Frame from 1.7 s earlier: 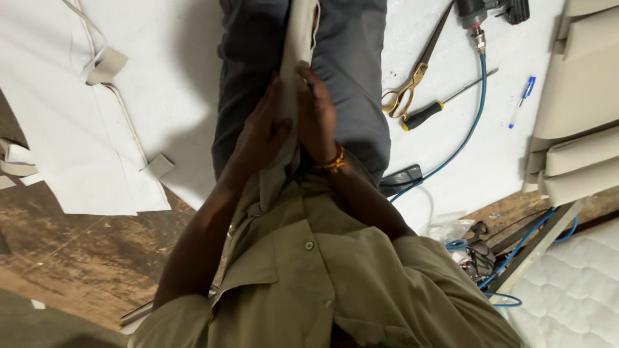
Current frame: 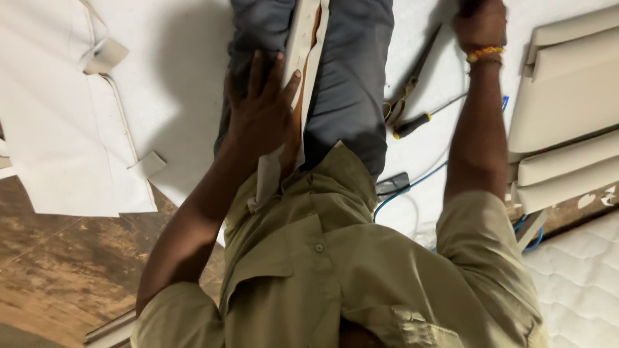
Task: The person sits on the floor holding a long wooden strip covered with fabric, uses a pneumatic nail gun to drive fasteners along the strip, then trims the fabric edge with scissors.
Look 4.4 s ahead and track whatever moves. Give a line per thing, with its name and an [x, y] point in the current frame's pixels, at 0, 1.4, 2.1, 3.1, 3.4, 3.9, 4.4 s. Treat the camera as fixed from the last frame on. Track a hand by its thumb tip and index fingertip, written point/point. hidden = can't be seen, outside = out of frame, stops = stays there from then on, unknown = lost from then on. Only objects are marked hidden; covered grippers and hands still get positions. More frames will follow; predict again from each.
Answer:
long wooden strip covered in beige fabric: [303, 53] [303, 42] [315, 40] [324, 10] [317, 46] [201, 101] outside
grey and red pneumatic nail gun with blue hose: [470, 6] [462, 49] [467, 3] outside stops
left hand: [288, 110]/[295, 72] [291, 108]/[282, 64] [306, 189]/[278, 144] [300, 187]/[276, 142] [302, 190]/[277, 145] [96, 204]/[6, 166] outside
right hand: [462, 7]/[464, 0] [452, 65]/[476, 39] [425, 11]/outside outside [333, 97]/[300, 88] [274, 63]/[259, 29] [279, 25]/outside

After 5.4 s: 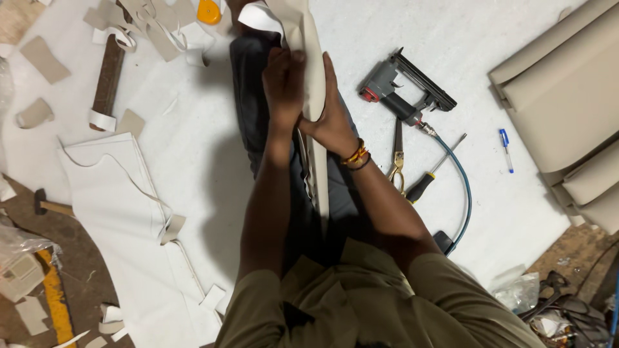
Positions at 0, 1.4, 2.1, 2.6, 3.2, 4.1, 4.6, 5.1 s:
long wooden strip covered in beige fabric: [313, 106] [331, 113] [327, 121] [338, 110] [343, 109] hidden hidden [342, 112]
grey and red pneumatic nail gun with blue hose: [401, 89] [401, 89] [401, 89] [401, 89] [403, 81] [459, 42] [463, 36] [466, 32]
left hand: [298, 54]/[300, 67] [312, 32]/[324, 50] [320, 26]/[327, 58] [329, 29]/[333, 46] [348, 26]/[350, 28] unknown
right hand: [301, 122]/[329, 59] [320, 44]/[349, 3] [312, 86]/[359, 43] outside/[337, 11] [394, 81]/[408, 73] [462, 77]/[464, 54] unknown

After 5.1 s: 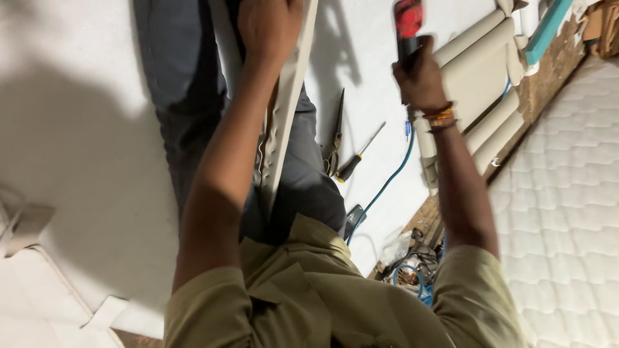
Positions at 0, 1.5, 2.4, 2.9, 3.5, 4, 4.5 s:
long wooden strip covered in beige fabric: [289, 87] [265, 92] [272, 90] [246, 60] [267, 83] [270, 90] [273, 97]
grey and red pneumatic nail gun with blue hose: [409, 34] [350, 77] [350, 77] [350, 77] [349, 76] [332, 45] [374, 42]
left hand: outside [257, 13]/[255, 32] [263, 21]/[259, 15] [271, 33]/[247, 5] [273, 14]/[265, 14] unknown
right hand: [392, 60]/[417, 33] [253, 100]/[280, 33] [241, 63]/[278, 13] [260, 42]/outside [329, 79]/[343, 75] [359, 74]/[361, 50] [372, 64]/[389, 39]

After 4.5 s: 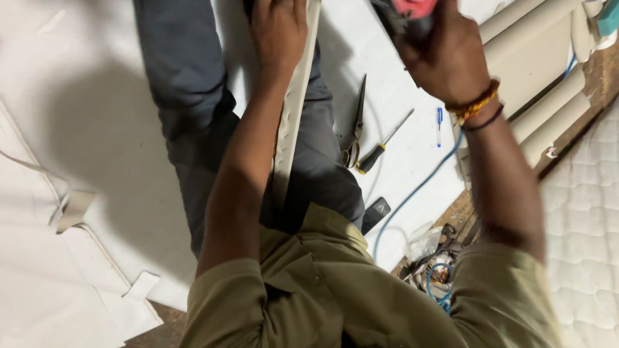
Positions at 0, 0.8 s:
long wooden strip covered in beige fabric: [299, 82] [281, 81]
grey and red pneumatic nail gun with blue hose: [408, 17] [397, 60]
left hand: outside [278, 18]/[267, 43]
right hand: [405, 43]/[425, 14] [318, 75]/[336, 45]

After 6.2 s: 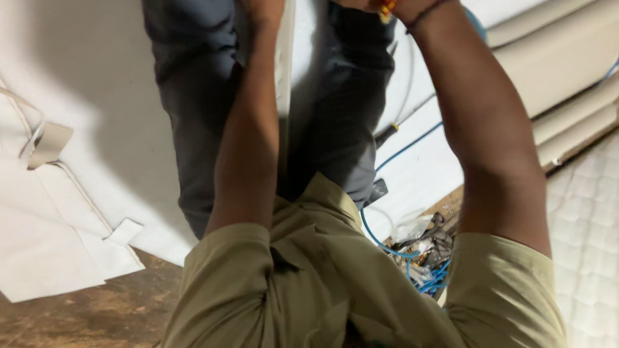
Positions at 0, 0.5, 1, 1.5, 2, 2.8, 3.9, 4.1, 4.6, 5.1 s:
long wooden strip covered in beige fabric: hidden [283, 46] [276, 48] [273, 55] [273, 45] [284, 47] [276, 10] outside [353, 32] [369, 28]
grey and red pneumatic nail gun with blue hose: hidden hidden [453, 42] [453, 42] [419, 28] [359, 4] [441, 3] [441, 3] [449, 25] [449, 25]

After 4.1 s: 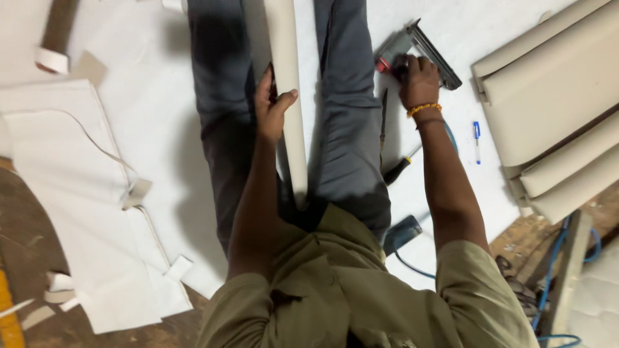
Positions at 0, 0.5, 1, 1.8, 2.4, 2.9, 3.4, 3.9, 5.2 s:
long wooden strip covered in beige fabric: [285, 77] [330, 84] [340, 78] [343, 77] [300, 60] [273, 144] [273, 146] [283, 156] [283, 143]
grey and red pneumatic nail gun with blue hose: [414, 54] [422, 66] stops
left hand: [292, 95]/[280, 62] [319, 124]/[328, 95] [328, 127]/[335, 105] [308, 122]/[334, 104] [279, 50]/[302, 52] [277, 130]/[284, 113] [290, 134]/[265, 91] [298, 139]/[279, 91] [301, 116]/[303, 53]
right hand: [403, 72]/[405, 50] [335, 68]/[314, 61] [368, 0]/outside [343, 109]/[328, 77] [325, 16]/[325, 8] [280, 95]/[296, 81] [305, 42]/[296, 67] [331, 46]/[314, 51] [317, 42]/[305, 70]

